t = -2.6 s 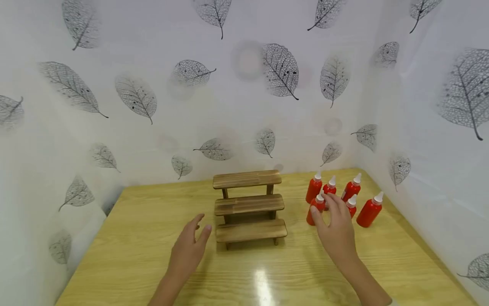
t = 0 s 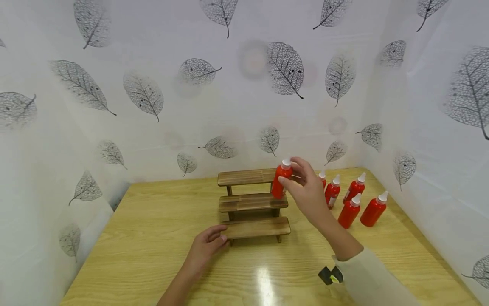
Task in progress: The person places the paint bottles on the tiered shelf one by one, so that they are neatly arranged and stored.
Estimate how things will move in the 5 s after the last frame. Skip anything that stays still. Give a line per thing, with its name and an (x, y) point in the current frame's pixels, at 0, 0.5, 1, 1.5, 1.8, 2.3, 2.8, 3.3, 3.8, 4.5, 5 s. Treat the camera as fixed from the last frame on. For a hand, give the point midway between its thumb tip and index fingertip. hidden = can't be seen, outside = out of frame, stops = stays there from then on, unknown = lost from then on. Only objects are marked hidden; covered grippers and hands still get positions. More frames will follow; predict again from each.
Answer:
red paint bottle with white cap: (281, 179) (249, 165) (241, 162) stops
red paint bottle with white cap: (349, 212) (349, 212) (349, 212) (349, 212) (349, 212) (349, 212) (349, 212) (350, 212) (344, 210) (311, 182) (280, 164)
right hand: (285, 168) (248, 152) (238, 149) (250, 153) (285, 168) (344, 188) (359, 203) (355, 203) (348, 197) (315, 168) (282, 150)

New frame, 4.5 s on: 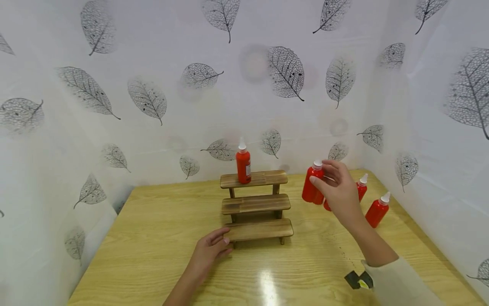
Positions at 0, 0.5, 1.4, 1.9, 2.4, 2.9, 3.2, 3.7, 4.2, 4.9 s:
red paint bottle with white cap: (313, 183) (282, 165) (267, 163) stops
red paint bottle with white cap: (377, 211) (377, 211) (377, 211) (377, 211) (377, 211) (377, 211) (377, 211) (377, 211) (376, 214) (353, 201)
right hand: (317, 169) (284, 151) (267, 150) (283, 153) (328, 173) (371, 197) (385, 202) (386, 203) (382, 202) (360, 189)

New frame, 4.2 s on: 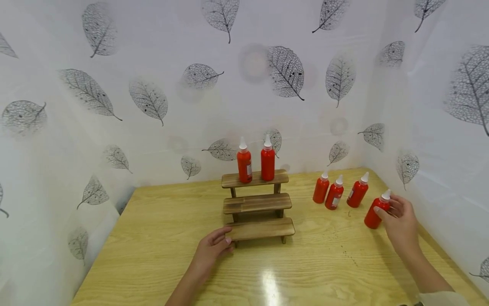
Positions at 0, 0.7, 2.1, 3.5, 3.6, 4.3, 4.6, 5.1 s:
red paint bottle with white cap: (377, 212) (354, 199) (255, 187) (247, 193) stops
right hand: (384, 200) (361, 188) (254, 176) (278, 183) (288, 182) (363, 177) (367, 180) (365, 181)

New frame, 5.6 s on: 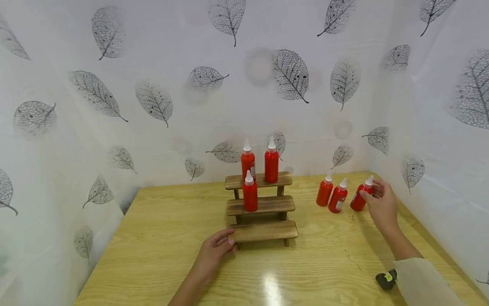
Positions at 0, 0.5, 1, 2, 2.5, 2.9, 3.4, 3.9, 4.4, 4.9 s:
red paint bottle with white cap: (361, 196) (363, 196) (367, 186) (297, 183) (278, 187) (275, 189) stops
right hand: (370, 184) (369, 185) (374, 174) (301, 172) (279, 177) (273, 179) (279, 179) (315, 177) (349, 180) (343, 188)

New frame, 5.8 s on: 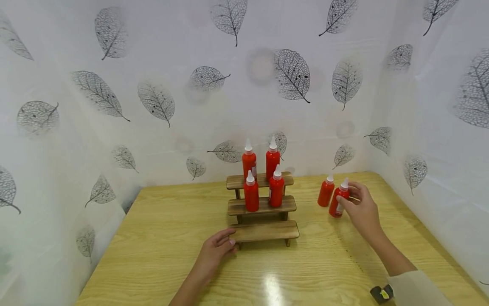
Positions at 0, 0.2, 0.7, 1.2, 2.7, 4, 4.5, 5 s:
red paint bottle with white cap: (339, 200) (336, 199) (313, 200) (280, 209) (252, 221) stops
right hand: (343, 189) (340, 189) (317, 191) (281, 199) (251, 213) (327, 178) (329, 181) (329, 182)

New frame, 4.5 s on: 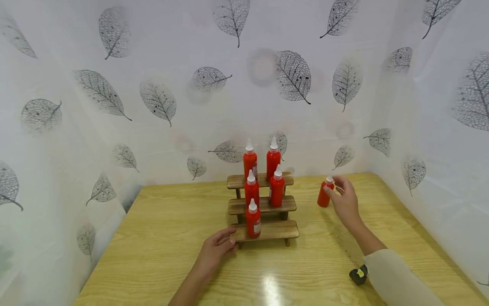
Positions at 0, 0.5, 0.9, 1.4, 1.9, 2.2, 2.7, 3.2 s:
red paint bottle with white cap: (325, 193) (325, 193) (326, 195) (324, 196) (314, 200) (303, 206) (283, 213) (280, 217)
right hand: (329, 181) (329, 183) (329, 184) (327, 185) (318, 191) (306, 198) (284, 204) (278, 209)

